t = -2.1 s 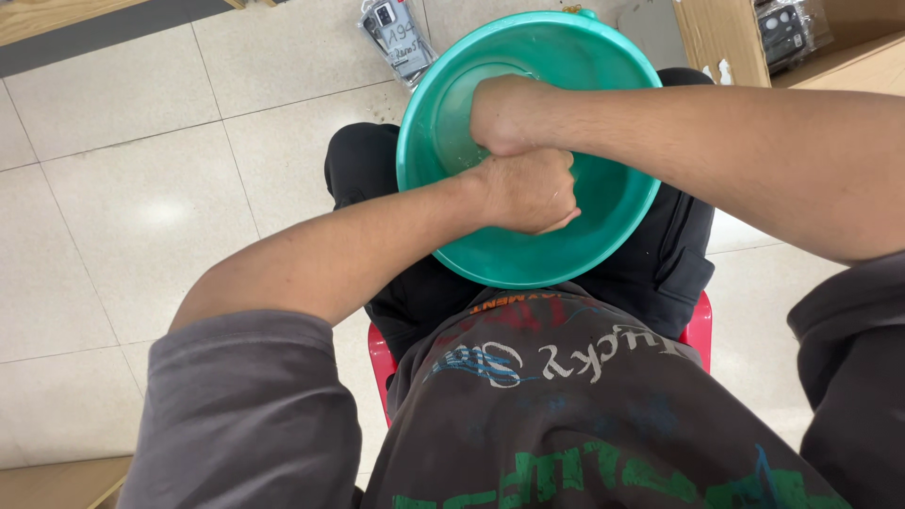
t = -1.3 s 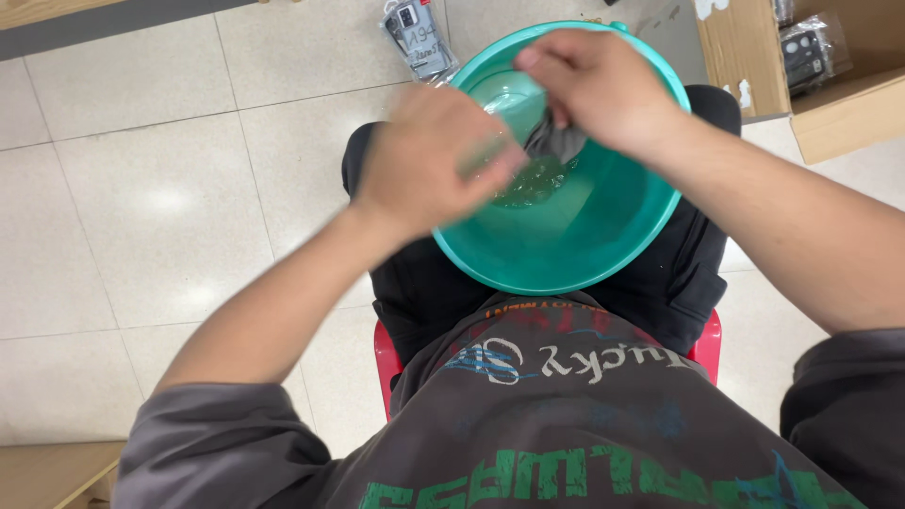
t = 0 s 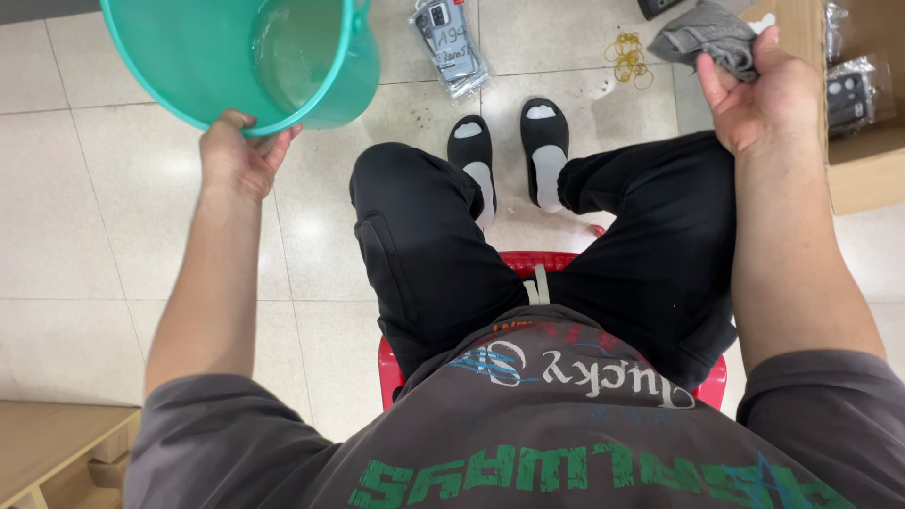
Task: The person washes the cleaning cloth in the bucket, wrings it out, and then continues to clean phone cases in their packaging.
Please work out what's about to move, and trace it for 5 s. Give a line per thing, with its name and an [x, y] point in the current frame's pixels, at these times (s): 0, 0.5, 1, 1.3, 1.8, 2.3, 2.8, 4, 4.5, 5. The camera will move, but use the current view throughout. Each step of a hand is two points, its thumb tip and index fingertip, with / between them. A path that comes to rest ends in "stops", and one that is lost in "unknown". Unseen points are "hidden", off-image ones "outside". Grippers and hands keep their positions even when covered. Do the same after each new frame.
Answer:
teal plastic bucket: [247, 42] [254, 99] [283, 111] [280, 118] stops
gray cleaning cloth: [704, 38] [707, 52] [649, 67] [636, 76] [588, 77] [557, 79] [552, 65] [538, 62] [562, 51] [567, 38]
left hand: [257, 132]/[260, 119] [277, 167]/[285, 158] [310, 164]/[329, 166] [360, 157]/[379, 178] [570, 125]/[547, 75] [552, 55]/[549, 76] [516, 29]/[507, 62] [496, 77]/[502, 41] [517, 45]/[513, 29] [520, 46]/[499, 31]
right hand: [769, 38]/[755, 34] [774, 17]/[759, 36] [680, 50]/[686, 45] [680, 44]/[681, 60] [612, 42]/[613, 60] [551, 100]/[571, 36] [604, 67]/[603, 21] [580, 81]/[593, 54] [610, 47]/[620, 28] [625, 35]/[637, 11]

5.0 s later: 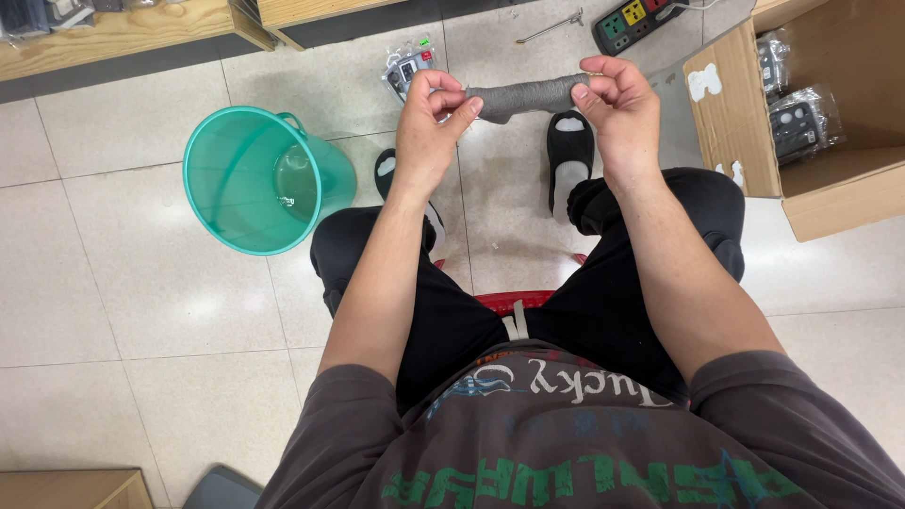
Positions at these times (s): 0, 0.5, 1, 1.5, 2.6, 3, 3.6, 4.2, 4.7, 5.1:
gray cleaning cloth: [526, 99] [526, 88] [559, 87] [561, 76] [575, 68] outside [639, 3] [593, 43] [607, 116] [598, 133]
packaged light blue phone case marked A94: [410, 73] [410, 73] [410, 73] [410, 73] [410, 73] [415, 72] [419, 78] [460, 93] [489, 186] [476, 217]
left hand: [482, 110]/[462, 98] [478, 102]/[465, 85] [520, 117]/[452, 29] [492, 86]/[444, 50] [453, 51]/[445, 57] [423, 75]/[409, 85] [436, 88]/[401, 81] [464, 96]/[460, 87] [438, 151]/[506, 148] [428, 166]/[500, 154]
right hand: [579, 92]/[588, 71] [580, 88]/[581, 79] [632, 52]/[623, 46] [558, 90]/[567, 42] [642, 38]/[569, 20] outside outside [682, 13]/outside [665, 106]/[607, 68] [668, 125]/[608, 93]

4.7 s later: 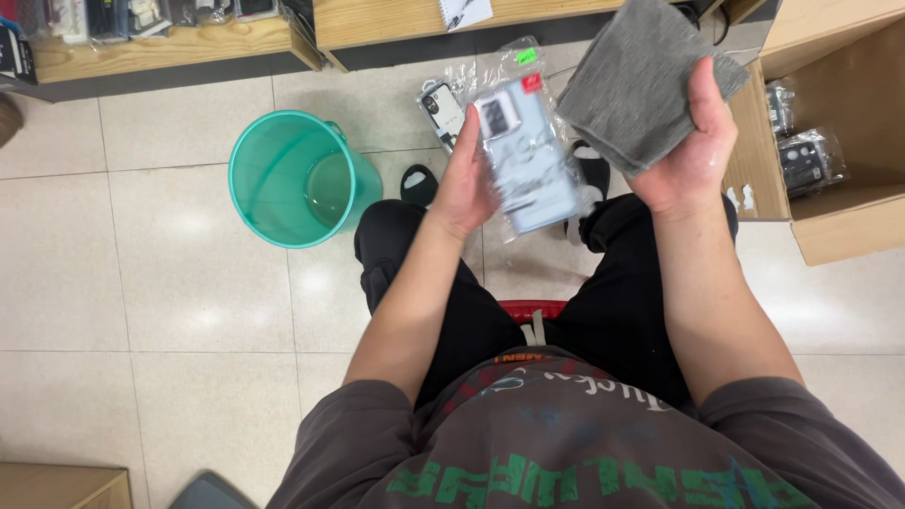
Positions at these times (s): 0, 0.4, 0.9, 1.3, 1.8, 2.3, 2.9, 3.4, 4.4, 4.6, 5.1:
gray cleaning cloth: [646, 82] [637, 99] [670, 82] [629, 86] [476, 160] [479, 174] [488, 173] [495, 93] [478, 147] [531, 91] [521, 97]
packaged light blue phone case marked A94: [523, 153] [510, 179] [510, 170] [491, 120] [454, 93] [465, 97] [478, 102] [508, 160] [485, 115] [497, 157] [505, 163]
left hand: [474, 116]/[540, 118] [464, 129]/[536, 118] [453, 126]/[539, 116] [442, 124]/[501, 98] [412, 115]/[469, 84] [405, 126]/[494, 95] [427, 116]/[493, 100] [428, 130]/[504, 103] [412, 126]/[468, 95] [419, 115]/[475, 89] [468, 130]/[510, 118]
right hand: [709, 66]/[648, 37] [711, 87]/[648, 60] [748, 64]/[681, 29] [634, 96]/[641, 85] [484, 221]/[451, 147] [472, 244]/[451, 162] [468, 230]/[458, 160] [478, 136]/[468, 80] [467, 202]/[457, 139] [527, 104]/[523, 96] [526, 98]/[549, 73]

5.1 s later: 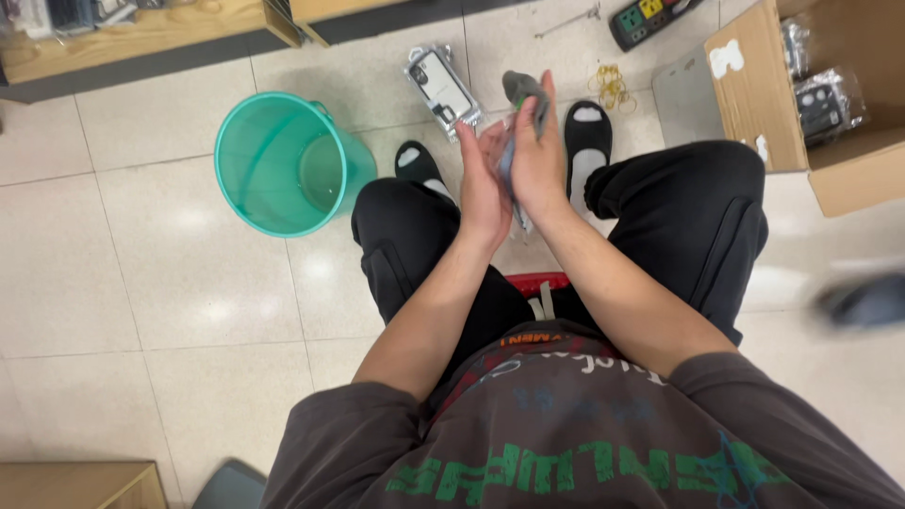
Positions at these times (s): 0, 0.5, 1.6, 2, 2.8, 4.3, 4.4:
gray cleaning cloth: [525, 99] [494, 139] [517, 90] [491, 123] [512, 133] [501, 118] [481, 151]
packaged light blue phone case marked A94: [512, 167] [491, 119] [517, 172] [503, 185] [497, 157] [478, 139] [467, 126]
left hand: [473, 135]/[515, 121] [426, 118]/[493, 85] [432, 122]/[514, 94] [434, 121]/[516, 98] [493, 133]/[488, 118] [440, 123]/[490, 97] [444, 122]/[487, 96]
right hand: [531, 101]/[552, 73] [481, 182]/[471, 125] [508, 117]/[520, 64] [474, 180]/[460, 119] [518, 181]/[504, 121] [484, 170]/[490, 105] [471, 207]/[469, 139]

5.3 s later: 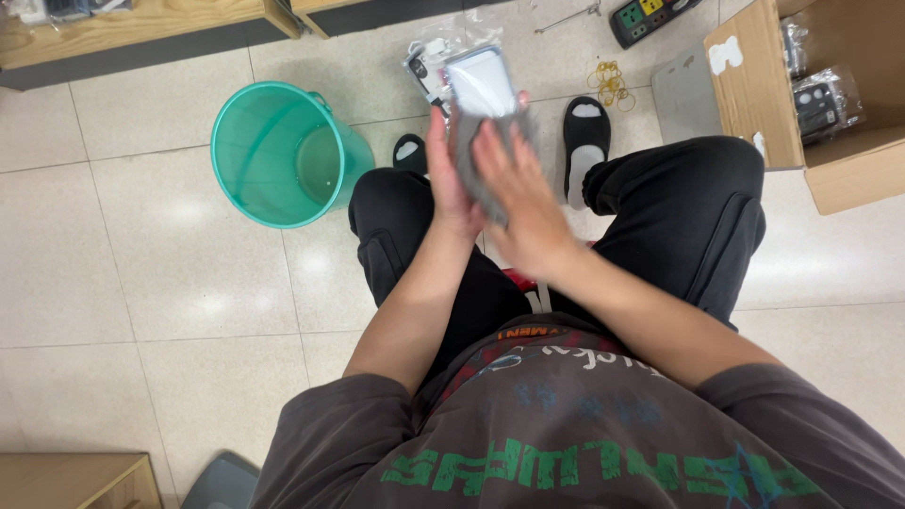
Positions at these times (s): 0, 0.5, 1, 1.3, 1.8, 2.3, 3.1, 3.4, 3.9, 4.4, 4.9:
gray cleaning cloth: [493, 163] [479, 179] [514, 157] [531, 97] [513, 177] [607, 88] [526, 113] [528, 99] [525, 122] [500, 151] [557, 92]
packaged light blue phone case marked A94: [484, 110] [484, 115] [480, 112] [504, 132] [490, 110] [517, 119] [509, 134] [532, 175] [530, 177] [537, 155] [541, 169]
left hand: [448, 115]/[482, 91] [426, 118]/[491, 90] [476, 125]/[501, 103] [491, 125]/[520, 102] [474, 118]/[515, 92] [508, 136]/[492, 94] [434, 118]/[517, 95] [449, 128]/[531, 108] [457, 126]/[539, 114] [445, 120]/[515, 91] [512, 133]/[540, 112]
right hand: [474, 214]/[477, 148] [461, 242]/[462, 171] [495, 208]/[493, 142] [517, 152]/[524, 82] [512, 228]/[502, 162] [625, 90]/[603, 78] [494, 159]/[497, 99] [508, 146]/[498, 97] [502, 169]/[485, 124] [485, 195]/[485, 136] [575, 80]/[547, 96]

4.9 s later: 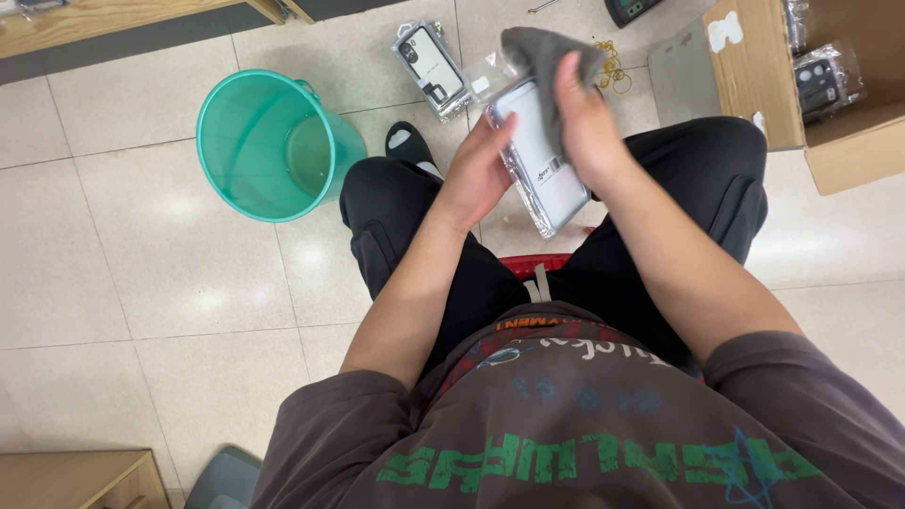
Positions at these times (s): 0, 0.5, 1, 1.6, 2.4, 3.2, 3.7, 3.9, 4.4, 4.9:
gray cleaning cloth: [550, 71] [529, 74] [530, 199] [633, 105] [494, 196] [576, 140] [508, 99] [460, 153] [478, 142] [476, 59]
packaged light blue phone case marked A94: [534, 153] [516, 143] [470, 133] [487, 131] [474, 123] [486, 119] [478, 88] [457, 69] [452, 69] [494, 150]
left hand: [504, 116]/[533, 92] [486, 104]/[515, 99] [432, 100]/[455, 99] [421, 91]/[490, 64] [456, 100]/[479, 77] [453, 88]/[460, 83] [446, 95]/[493, 67] [391, 100]/[470, 63] [395, 104]/[465, 60] [415, 107]/[479, 80]
right hand: [569, 58]/[540, 75] [540, 120]/[531, 49] [555, 233]/[521, 171] [673, 97]/[642, 101] [486, 258]/[469, 197] [600, 158]/[555, 204] [491, 150]/[498, 86] [454, 211]/[444, 140] [462, 197]/[463, 125] [467, 112]/[468, 43]

